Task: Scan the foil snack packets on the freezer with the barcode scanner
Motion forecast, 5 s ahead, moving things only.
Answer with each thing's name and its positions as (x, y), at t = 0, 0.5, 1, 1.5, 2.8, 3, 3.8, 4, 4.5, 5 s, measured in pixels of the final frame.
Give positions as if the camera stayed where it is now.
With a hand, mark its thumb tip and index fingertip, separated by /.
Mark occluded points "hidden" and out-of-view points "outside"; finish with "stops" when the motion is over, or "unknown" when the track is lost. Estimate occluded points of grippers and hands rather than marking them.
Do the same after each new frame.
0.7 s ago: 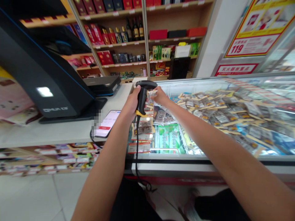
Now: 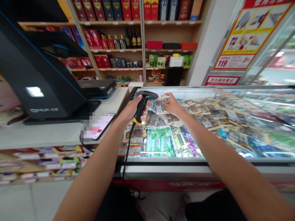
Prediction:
black barcode scanner: (143, 103) (136, 98) (135, 97) (143, 102) (141, 100) (145, 102) (147, 104) (148, 103) (152, 103) (176, 105)
foil snack packet: hidden hidden (143, 110) (162, 106) (174, 133) stops
foil snack packet: hidden hidden hidden hidden (148, 114) (158, 110) (164, 109) (165, 108) (173, 110) hidden
left hand: (143, 93)/(146, 105) (134, 89)/(139, 101) (132, 89)/(137, 101) (142, 94)/(145, 107) (139, 91)/(144, 104) (144, 94)/(146, 107) (147, 96)/(149, 109) (147, 96)/(149, 109) (151, 104)/(155, 108) (179, 118)/(165, 113)
right hand: (163, 103)/(163, 97) (165, 99)/(166, 95) (138, 110)/(144, 106) (165, 98)/(161, 95) (148, 117)/(149, 113) (160, 103)/(159, 105) (166, 102)/(164, 102) (167, 101)/(165, 102) (173, 97)/(171, 100) (173, 103)/(172, 105)

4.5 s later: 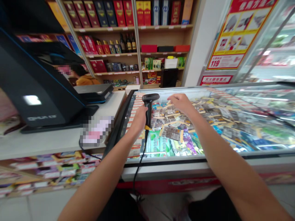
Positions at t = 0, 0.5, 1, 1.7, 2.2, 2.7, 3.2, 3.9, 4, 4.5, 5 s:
black barcode scanner: (149, 106) (171, 106) (194, 91) (180, 119) (182, 116) (188, 114) (188, 125) (191, 112) (193, 107) (191, 108) (190, 113)
foil snack packet: (171, 133) (171, 133) (171, 133) (171, 133) (171, 133) (171, 133) (169, 131) (154, 123) (145, 118) (136, 116) hidden
foil snack packet: hidden hidden (153, 117) (152, 115) (150, 116) (137, 116) hidden hidden hidden hidden hidden
foil snack packet: hidden hidden hidden hidden hidden hidden hidden (162, 113) (162, 113) (162, 113) (156, 118)
left hand: (148, 106)/(152, 110) (175, 118)/(162, 115) (162, 113)/(154, 111) (147, 120)/(156, 113) (144, 120)/(153, 112) (167, 129)/(157, 129) (161, 125)/(158, 128) (151, 114)/(147, 118) (142, 111)/(139, 114) (166, 118)/(156, 114) (149, 123)/(154, 112)
right hand: (169, 99)/(167, 102) (169, 105)/(168, 107) (188, 92)/(189, 96) (184, 126)/(182, 125) (185, 123)/(184, 122) (190, 123)/(191, 122) (191, 132)/(192, 131) (189, 119)/(197, 123) (189, 117)/(196, 119) (188, 115)/(197, 119) (189, 122)/(197, 122)

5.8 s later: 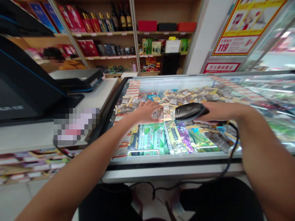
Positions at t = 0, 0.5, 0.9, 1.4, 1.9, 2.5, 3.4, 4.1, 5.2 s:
black barcode scanner: (191, 112) (197, 98) (199, 93) (191, 101) (192, 103) (192, 106) (198, 94) (198, 96) (198, 91)
foil snack packet: (164, 112) (152, 112) hidden hidden hidden hidden hidden hidden hidden
foil snack packet: hidden hidden hidden (160, 107) (159, 114) (158, 117) (143, 107) (143, 107) hidden
left hand: (162, 122)/(163, 108) (148, 122)/(149, 104) (166, 117)/(166, 104) (157, 126)/(162, 112) (165, 122)/(156, 110) (151, 126)/(155, 114) (167, 125)/(173, 111) (173, 130)/(169, 116) (168, 123)/(169, 116)
right hand: (193, 125)/(200, 120) (193, 109)/(204, 112) (193, 102)/(205, 108) (187, 113)/(198, 115) (188, 114)/(200, 116) (191, 119)/(201, 119) (193, 103)/(205, 107) (193, 106)/(203, 109) (189, 99)/(199, 102)

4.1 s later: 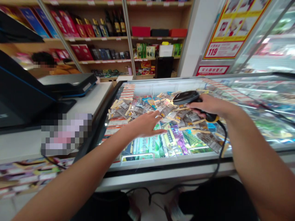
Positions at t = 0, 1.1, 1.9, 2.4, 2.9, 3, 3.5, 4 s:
black barcode scanner: (189, 99) (189, 94) (197, 84) (206, 84) (209, 84) (209, 83) (210, 82) (203, 84)
foil snack packet: hidden hidden (146, 102) (149, 102) (138, 101) (139, 102) (139, 100) hidden
left hand: (167, 133)/(163, 119) (162, 126)/(163, 118) (162, 118)/(160, 110) (160, 100)/(160, 98) (146, 97)/(146, 95) (150, 99)/(150, 96) (161, 102)/(163, 99) (163, 126)/(161, 119)
right hand: (184, 109)/(194, 111) (181, 102)/(190, 105) (189, 89)/(193, 92) (198, 89)/(202, 92) (201, 88)/(203, 91) (201, 87)/(204, 91) (200, 87)/(203, 90) (194, 92)/(199, 95)

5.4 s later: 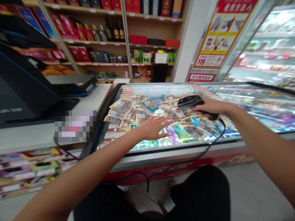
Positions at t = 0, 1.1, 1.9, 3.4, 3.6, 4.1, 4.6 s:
black barcode scanner: (192, 103) (193, 102) (177, 97) (186, 93) (189, 94) (187, 101) (188, 99)
foil snack packet: hidden (162, 116) (161, 117) (159, 115) (158, 115) (157, 117) (155, 116)
left hand: (169, 136)/(173, 123) (164, 141)/(162, 127) (165, 140)/(162, 127) (173, 124)/(168, 114) (178, 121)/(175, 109) (164, 131)/(162, 119) (160, 131)/(158, 120)
right hand: (189, 112)/(200, 113) (188, 110)/(197, 110) (173, 104)/(181, 101) (182, 101)/(188, 100) (185, 101)/(190, 101) (185, 110)/(193, 108) (185, 107)/(193, 106)

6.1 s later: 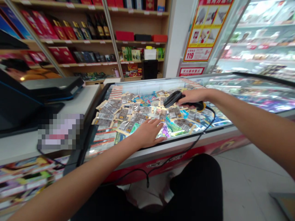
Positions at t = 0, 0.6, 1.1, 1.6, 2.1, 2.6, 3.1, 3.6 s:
black barcode scanner: (176, 98) (174, 104) (173, 105) (175, 104) (185, 93) (182, 105) (177, 104) (186, 101)
foil snack packet: (159, 115) (154, 119) (153, 120) (152, 119) (155, 118) (158, 118) (150, 120) (150, 121)
left hand: (166, 139)/(163, 125) (153, 134)/(150, 126) (149, 131)/(147, 125) (148, 130)/(147, 125) (176, 129)/(174, 118) (164, 132)/(158, 126) (151, 129)/(147, 126) (175, 140)/(179, 127)
right hand: (175, 107)/(183, 105) (176, 113)/(186, 110) (175, 115)/(184, 111) (178, 115)/(188, 110) (181, 104)/(188, 102) (184, 116)/(193, 112) (179, 114)/(188, 111) (185, 111)/(195, 110)

